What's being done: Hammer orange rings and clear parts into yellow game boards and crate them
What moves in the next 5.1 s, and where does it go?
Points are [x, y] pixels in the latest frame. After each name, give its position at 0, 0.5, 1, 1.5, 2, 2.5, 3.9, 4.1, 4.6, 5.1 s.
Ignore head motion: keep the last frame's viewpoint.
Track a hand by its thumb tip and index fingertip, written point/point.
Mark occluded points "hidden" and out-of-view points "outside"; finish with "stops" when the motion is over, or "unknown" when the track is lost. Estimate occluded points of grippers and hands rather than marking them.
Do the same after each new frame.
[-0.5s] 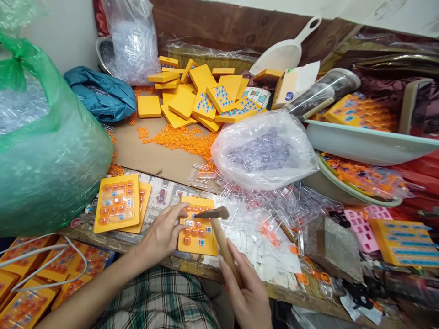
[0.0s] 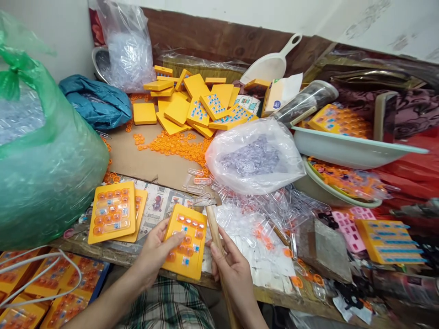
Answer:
wooden-handled hammer: [216, 242] [212, 270] stops
yellow game board with orange rings: [185, 242] [170, 250] [174, 243] [184, 245] [187, 242] [182, 250] [184, 231] [180, 229] [179, 234] [182, 231]
clear plastic strip: hidden hidden [191, 180] [183, 232] [188, 230] [181, 226] [181, 211] [177, 210] [178, 219] [179, 210]
left hand: [187, 232]/[184, 219] [166, 240]/[164, 224] [171, 236]/[172, 219] [178, 231]/[179, 216] [181, 231]/[180, 218] [170, 228]/[180, 224] [194, 261]/[185, 226] [190, 258]/[181, 225] [191, 260]/[173, 234] [188, 253]/[177, 217]
right hand: [212, 241]/[216, 224] [196, 199]/[188, 191] [196, 184]/[191, 176] [193, 239]/[184, 231] [188, 234]/[205, 205] [184, 185]/[184, 182] [210, 254]/[205, 244] [199, 262]/[202, 243] [200, 254]/[205, 239] [251, 175]/[251, 163]

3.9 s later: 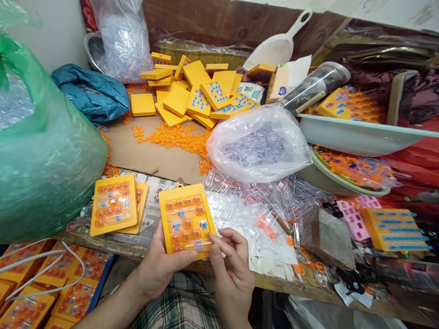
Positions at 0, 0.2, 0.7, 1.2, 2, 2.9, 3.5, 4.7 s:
yellow game board with orange rings: [187, 222] [183, 221] [182, 226] [185, 222] [185, 224] [184, 223] [190, 228] [185, 238]
clear plastic strip: [184, 203] [180, 202] [180, 211] [182, 202] [181, 204] [183, 207] [192, 213] [191, 229]
left hand: [198, 252]/[188, 218] [193, 249]/[183, 216] [195, 250]/[176, 226] [192, 244]/[179, 209] [172, 211]/[179, 206] [195, 241]/[182, 218] [201, 245]/[187, 222] [189, 258]/[180, 226]
right hand: [214, 245]/[208, 235] [203, 252]/[206, 234] [204, 245]/[209, 230] [256, 165]/[257, 152] [235, 187]/[231, 173] [216, 240]/[217, 227] [218, 242]/[224, 230] [188, 247]/[207, 201]

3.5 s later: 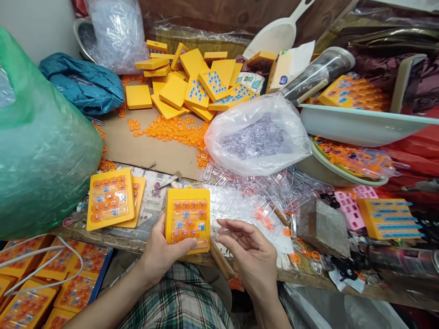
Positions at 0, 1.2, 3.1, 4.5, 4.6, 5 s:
yellow game board with orange rings: [188, 220] [182, 230] hidden hidden hidden hidden
clear plastic strip: [189, 206] [189, 221] hidden hidden hidden hidden
left hand: [199, 237]/[185, 215] [186, 249]/[177, 218] unknown
right hand: [215, 233]/[221, 221] [186, 239]/[205, 193] outside [94, 298]/[84, 289] stops

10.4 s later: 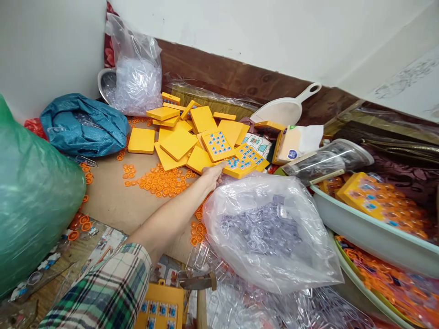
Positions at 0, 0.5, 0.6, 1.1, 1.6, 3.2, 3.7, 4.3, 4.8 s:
wooden-handled hammer: hidden hidden hidden [194, 325] outside outside outside outside outside
left hand: [228, 160]/[226, 167] [220, 166]/[213, 173] [180, 166]/[175, 164] [164, 178]/[157, 168] [160, 218]/[165, 215] [165, 298]/[179, 273] [167, 293]/[174, 262] [159, 247]/[165, 236] [163, 240]/[169, 243]

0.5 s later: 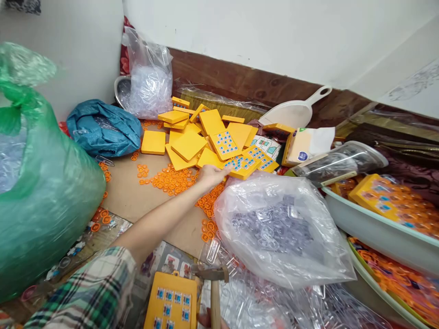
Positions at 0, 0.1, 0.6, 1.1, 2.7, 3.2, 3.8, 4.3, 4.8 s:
wooden-handled hammer: hidden hidden [208, 316] outside outside outside outside outside outside
left hand: [230, 167]/[222, 174] [191, 167]/[186, 165] [175, 178]/[168, 169] [172, 216]/[177, 213] [180, 290]/[193, 267] [181, 285]/[188, 257] [172, 243]/[178, 232] [176, 237]/[181, 240] [176, 286]/[184, 258]

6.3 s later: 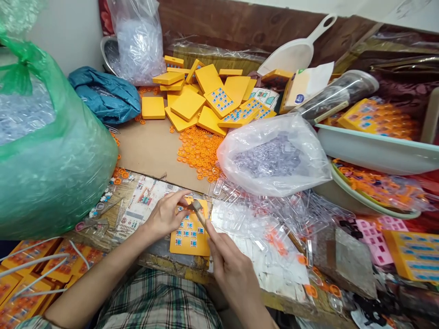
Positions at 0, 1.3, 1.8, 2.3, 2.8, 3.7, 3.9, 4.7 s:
wooden-handled hammer: [204, 223] [212, 227] [226, 233] [239, 240] [229, 249] [236, 252] [237, 250] [222, 247]
left hand: [187, 209]/[191, 191] [178, 209]/[186, 193] [183, 196]/[186, 184] [200, 173]/[205, 175] [200, 219]/[211, 202] [181, 175]/[186, 172] [180, 160]/[184, 161] [189, 224]/[194, 212]
right hand: [215, 244]/[210, 218] [213, 241]/[213, 217] [221, 244]/[227, 221] [231, 248]/[241, 229] [225, 264]/[231, 242] [230, 261]/[237, 240] [231, 256]/[240, 238] [224, 269]/[224, 243]

